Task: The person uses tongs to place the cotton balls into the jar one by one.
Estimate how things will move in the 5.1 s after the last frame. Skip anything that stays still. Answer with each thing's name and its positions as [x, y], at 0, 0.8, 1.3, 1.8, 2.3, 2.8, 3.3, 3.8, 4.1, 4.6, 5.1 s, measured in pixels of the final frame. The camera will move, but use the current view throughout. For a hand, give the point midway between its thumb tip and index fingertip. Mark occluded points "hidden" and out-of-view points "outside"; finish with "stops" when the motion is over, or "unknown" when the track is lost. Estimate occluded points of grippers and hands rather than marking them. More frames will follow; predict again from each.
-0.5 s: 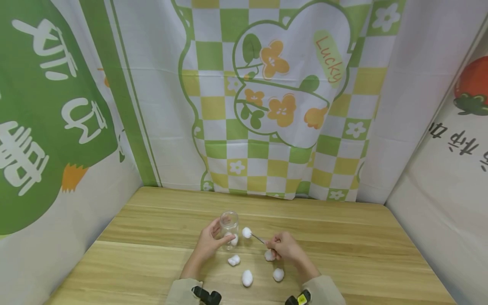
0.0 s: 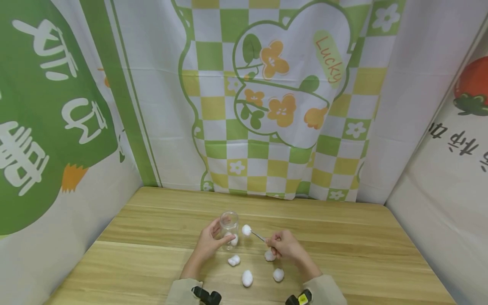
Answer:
metal tweezers: [260, 237] [259, 233] [259, 231] [258, 228] [257, 225] [255, 223] [251, 222] [248, 223] stops
white cotton ball: [246, 230] [245, 226] [245, 223] [244, 220] [243, 217] [241, 215] [236, 216] [233, 217] [231, 217] hidden hidden
right hand: [259, 242] [259, 239] [259, 236] [259, 234] [258, 232] [256, 230] [252, 230] [248, 230] stops

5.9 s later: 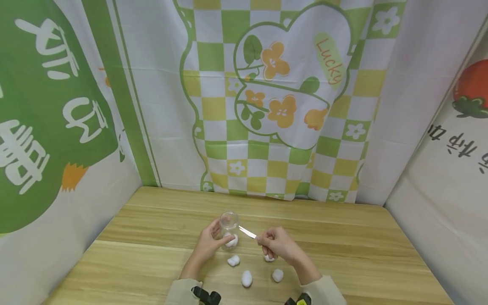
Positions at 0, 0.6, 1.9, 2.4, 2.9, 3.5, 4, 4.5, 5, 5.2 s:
metal tweezers: [250, 234] [250, 241] [252, 254] [251, 260] [249, 263] [248, 266] [245, 264] [243, 264] [245, 263] [248, 262]
right hand: [251, 241] [250, 248] [250, 259] [250, 263] [250, 267] [250, 271] [245, 268] [245, 268] stops

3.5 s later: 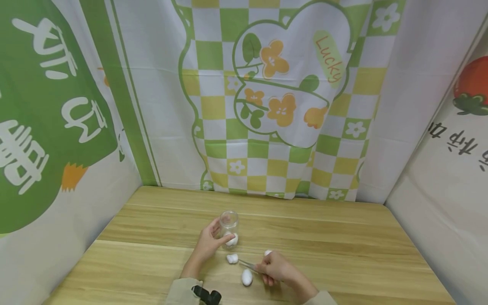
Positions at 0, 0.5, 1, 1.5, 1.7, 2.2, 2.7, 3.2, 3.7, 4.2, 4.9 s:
clear plastic jar: hidden hidden hidden [230, 230] [230, 230] [231, 230] [231, 230] [236, 232] [241, 235] [244, 237] [245, 237]
metal tweezers: [249, 265] [246, 263] [243, 263] [246, 262] [248, 260] [256, 257] [262, 252] [268, 245] [271, 240] [273, 237] [266, 235]
white cotton ball: [233, 258] [232, 258] [231, 258] [233, 257] [235, 254] [242, 251] [250, 245] [254, 237] [257, 230] [259, 225] hidden
right hand: [251, 270] [245, 267] [246, 267] [247, 265] [249, 264] [258, 262] [264, 258] [269, 252] [272, 248] [273, 245] [266, 243]

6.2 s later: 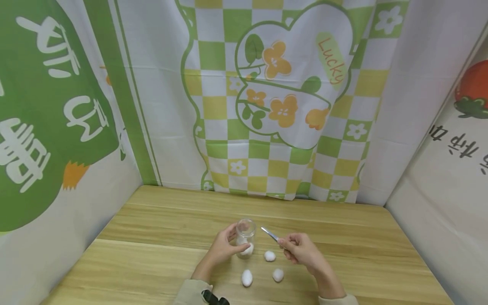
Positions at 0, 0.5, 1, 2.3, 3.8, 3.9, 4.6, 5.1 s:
metal tweezers: [271, 236] [275, 239] [279, 246] [286, 261] [282, 262] stops
right hand: [272, 244] [275, 247] [280, 254] [288, 266] [284, 267] stops

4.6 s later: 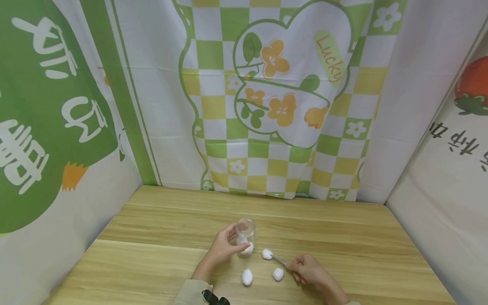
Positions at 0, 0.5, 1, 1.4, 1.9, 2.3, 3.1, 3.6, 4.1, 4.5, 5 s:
metal tweezers: [280, 260] [279, 259] [280, 258] [280, 255] [282, 252] [282, 249] [282, 245] [281, 242] [281, 239] [279, 236] [277, 234]
white cotton ball: [267, 254] [267, 252] [267, 249] [267, 247] [269, 243] [268, 240] [268, 236] [268, 232] [267, 230] [265, 227] [263, 224]
right hand: [281, 266] [281, 265] [280, 262] [280, 260] [282, 257] [284, 257] [283, 252] [282, 250] [281, 247] [281, 245] [278, 242]

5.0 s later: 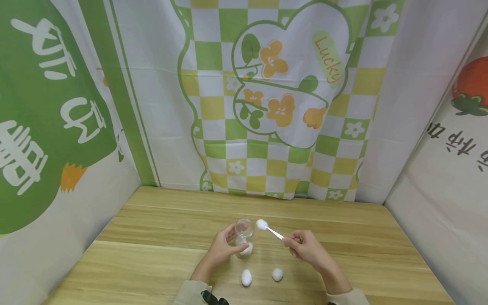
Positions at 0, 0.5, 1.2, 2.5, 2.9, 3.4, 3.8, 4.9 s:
metal tweezers: [276, 234] [273, 231] [267, 230] [260, 232] [260, 232] [261, 232] [262, 233] [268, 241]
white cotton ball: [262, 225] [258, 222] [253, 221] [246, 224] hidden hidden hidden hidden
right hand: [277, 242] [274, 240] [269, 239] [263, 240] [262, 241] [263, 241] [264, 242] [270, 248]

